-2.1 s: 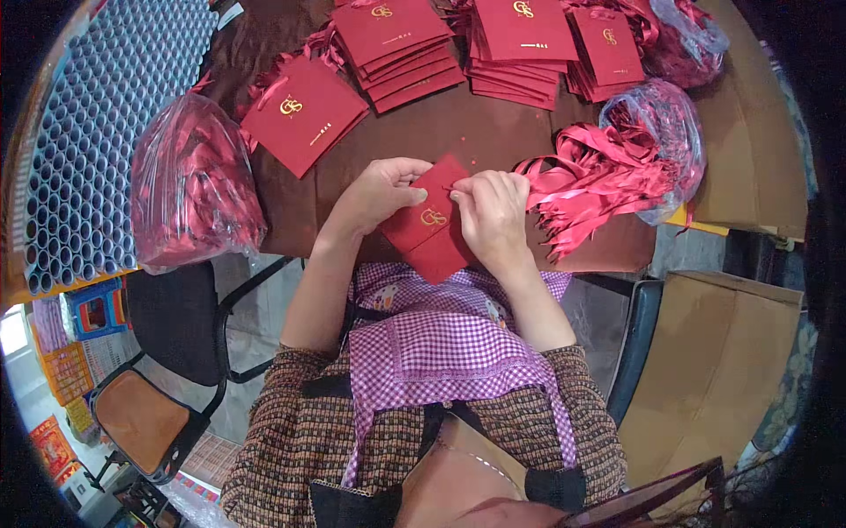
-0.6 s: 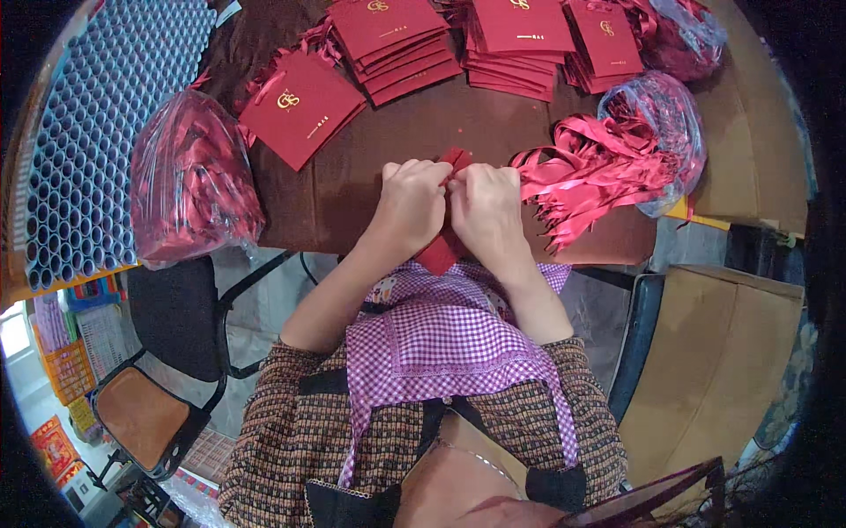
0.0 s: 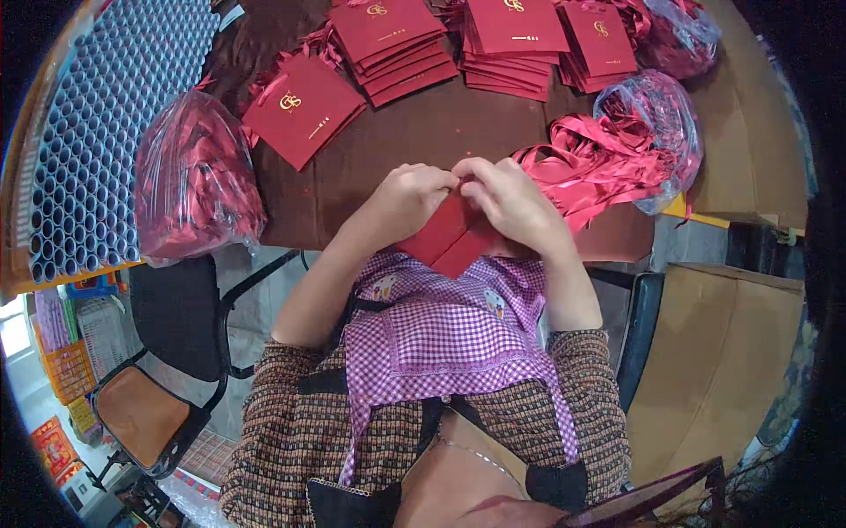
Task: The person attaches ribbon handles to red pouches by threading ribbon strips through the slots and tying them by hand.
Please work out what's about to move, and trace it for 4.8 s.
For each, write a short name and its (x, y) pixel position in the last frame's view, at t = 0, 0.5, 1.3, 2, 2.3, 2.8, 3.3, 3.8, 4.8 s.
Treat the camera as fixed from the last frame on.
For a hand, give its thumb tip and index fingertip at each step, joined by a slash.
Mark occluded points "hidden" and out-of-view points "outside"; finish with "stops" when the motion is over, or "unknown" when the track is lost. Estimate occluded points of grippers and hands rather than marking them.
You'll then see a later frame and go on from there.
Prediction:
red paper pouch with gold logo: (448, 232) (457, 234) (472, 230) (458, 217) stops
red satin ribbon strip: (457, 186) (441, 183) (435, 182) (491, 177) (474, 197) (478, 180) stops
left hand: (445, 190)/(454, 178) (406, 175)/(410, 171) (418, 234)/(415, 226) (404, 202)/(405, 198) (411, 213)/(409, 203) (416, 212)/(411, 201) (418, 213)/(413, 202) (418, 215)/(416, 209) (416, 214)/(419, 208)
right hand: (466, 193)/(458, 174) (484, 189)/(481, 182) (490, 196)/(479, 166) (594, 186)/(578, 175) (504, 222)/(501, 213) (439, 218)/(445, 214) stops

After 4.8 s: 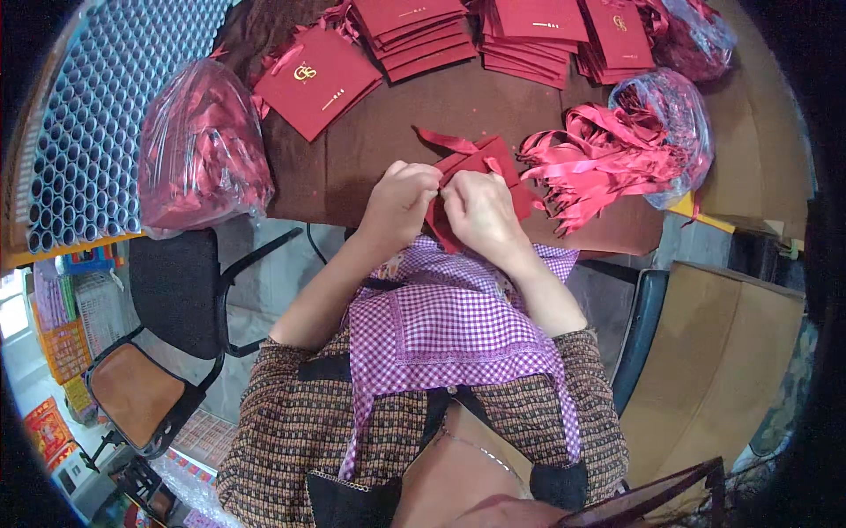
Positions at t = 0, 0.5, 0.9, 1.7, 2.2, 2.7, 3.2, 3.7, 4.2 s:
red paper pouch with gold logo: (473, 193) (476, 185) (480, 188) (493, 219) (483, 226) (482, 232) (484, 242) (444, 193) (450, 185)
red satin ribbon strip: (493, 165) (499, 166) (503, 164) (487, 222) (483, 230) (474, 231) (497, 185) (435, 154) (429, 149)
left hand: (430, 191)/(433, 185) (428, 181)/(430, 171) (436, 188)/(441, 177) (444, 201)/(459, 194) (455, 197)/(459, 192) (456, 202)/(460, 199) (458, 221)/(463, 214) (402, 162)/(402, 157) (393, 156)/(398, 148)
right hand: (449, 194)/(457, 197) (447, 195)/(456, 189) (453, 201)/(463, 186) (484, 196)/(473, 191) (476, 197)/(476, 188) (481, 201)/(480, 194) (521, 143)/(522, 142) (477, 241)/(475, 186) (486, 218)/(468, 183)

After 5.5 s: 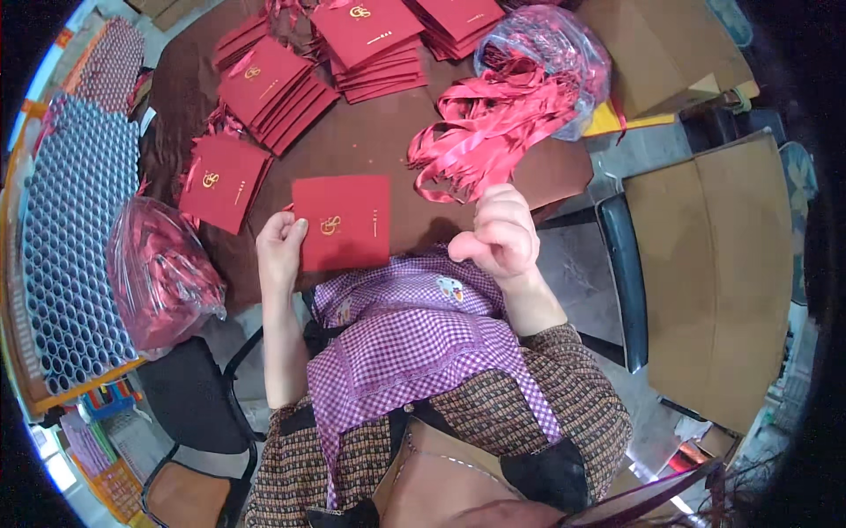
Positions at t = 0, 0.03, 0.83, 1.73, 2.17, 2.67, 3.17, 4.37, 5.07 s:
red paper pouch with gold logo: (341, 222) (341, 221) (344, 220) (351, 223) (351, 227) (355, 229) (357, 236) (356, 244) (362, 246)
red satin ribbon strip: hidden hidden hidden (396, 204) (409, 206) (431, 224) (347, 203) (342, 205) (337, 200)
left hand: (302, 220)/(302, 222) (302, 219)/(302, 221) (304, 214)/(301, 210) (318, 209)/(318, 203) (312, 208)/(312, 206) (323, 212)/(319, 203) (337, 213)/(332, 200) (339, 215)/(339, 201) (314, 205)/(319, 211)
right hand: (441, 254)/(480, 229) (442, 257)/(482, 232) (466, 190)/(470, 182) (444, 134)/(436, 132) (437, 155)/(436, 150) (392, 144)/(399, 139) (352, 204)/(351, 198) (351, 208)/(350, 196) (371, 216)/(362, 191)

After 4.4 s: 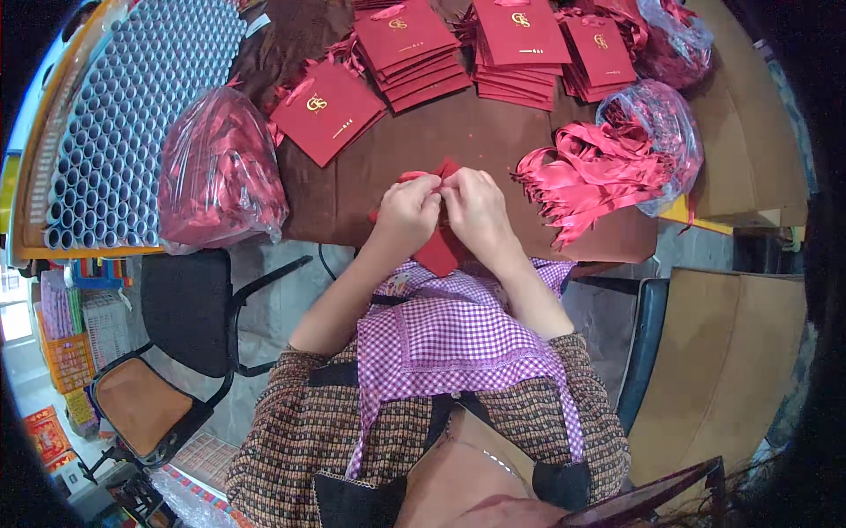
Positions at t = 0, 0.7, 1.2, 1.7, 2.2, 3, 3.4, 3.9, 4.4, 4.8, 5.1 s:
red paper pouch with gold logo: (438, 227) (444, 231) (450, 224) (449, 217) (454, 216) (457, 211) (454, 209) (453, 202) (454, 196) (458, 191) (454, 189)
red satin ribbon strip: (440, 186) (433, 179) (433, 171) (474, 180) (493, 168) (487, 175) (483, 172) (480, 166) (481, 164) (482, 169) (474, 161)
left hand: (434, 194)/(438, 181) (410, 174)/(410, 182) (385, 169)/(385, 156) (403, 218)/(402, 205) (405, 210)/(406, 200) (411, 206)/(408, 193) (419, 206)/(415, 190) stops
right hand: (447, 192)/(451, 181) (463, 207)/(464, 181) (462, 191)/(466, 170) (503, 190)/(490, 168) (586, 193)/(584, 150) (519, 191)/(510, 183) (443, 207)/(444, 198) (443, 205)/(445, 200) (445, 204)/(449, 203) (441, 205)/(447, 206) (445, 207)/(450, 198)

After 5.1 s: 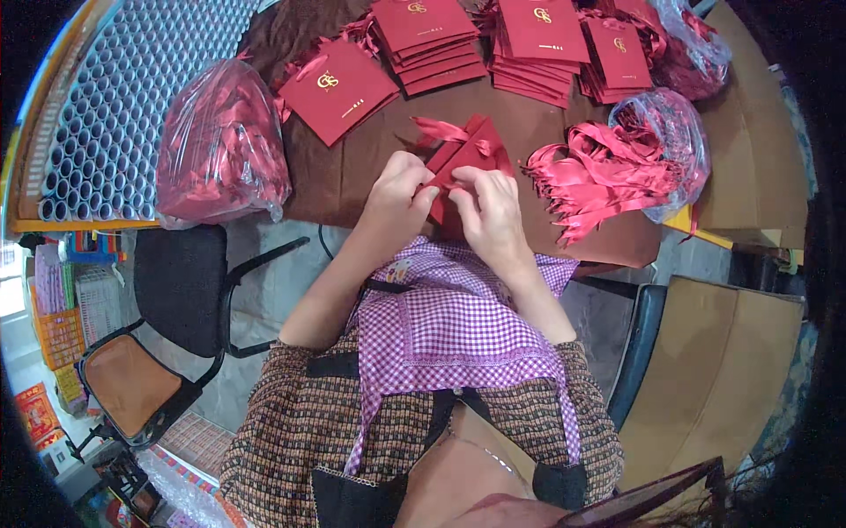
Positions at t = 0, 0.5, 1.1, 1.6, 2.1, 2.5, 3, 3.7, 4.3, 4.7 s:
red paper pouch with gold logo: (463, 177) (469, 181) (505, 223) (497, 238) (446, 174) (338, 94) stops
red satin ribbon strip: (488, 149) (478, 146) (502, 229) (504, 173) (425, 126) (299, 71) hidden hidden hidden (302, 75)
red paper pouch with gold logo: hidden hidden hidden hidden hidden outside outside outside outside (474, 164)
left hand: (432, 191)/(429, 179) (445, 194)/(443, 183) (471, 210)/(482, 199) (471, 214)/(475, 206) (390, 153)/(389, 122) (283, 100)/(273, 83) outside outside outside (468, 205)/(468, 169)
right hand: (454, 194)/(461, 185) (471, 190)/(475, 180) (497, 205)/(490, 203) (523, 122)/(517, 130) (536, 110)/(525, 106) (504, 142)/(497, 141) (477, 177)/(475, 174) (476, 199)/(472, 191) (479, 182)/(478, 177) (608, 181)/(604, 174)

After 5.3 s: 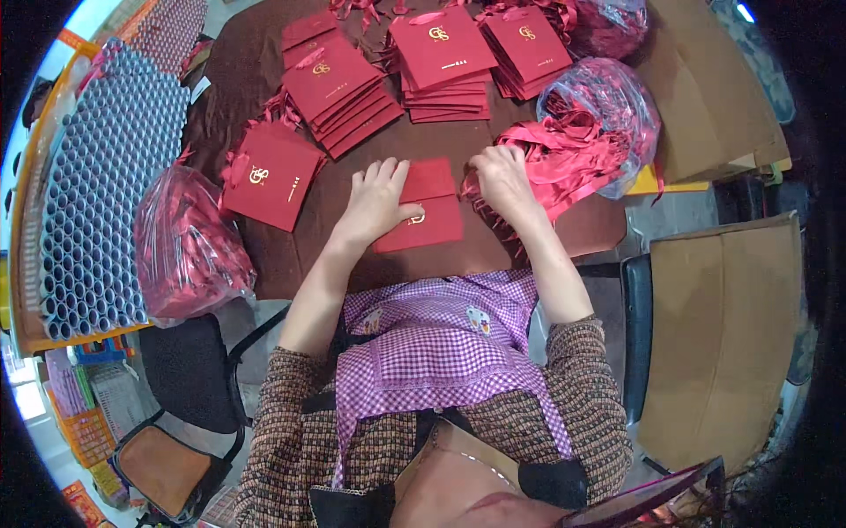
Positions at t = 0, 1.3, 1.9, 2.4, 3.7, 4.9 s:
red paper pouch with gold logo: (418, 206) (377, 195) (393, 213) (398, 227) (408, 230) (405, 243)
red satin ribbon strip: hidden hidden hidden (478, 171) (473, 171) (421, 202)
left hand: (416, 211)/(400, 163) (406, 243)/(371, 237) (404, 199)/(409, 168) (398, 203)/(381, 186) (401, 205)/(401, 190) (404, 210)/(411, 198)
right hand: (485, 169)/(476, 160) (415, 169)/(411, 147) (482, 164)/(474, 160) (479, 182)/(475, 176) (423, 202)/(429, 199) (424, 213)/(424, 191)

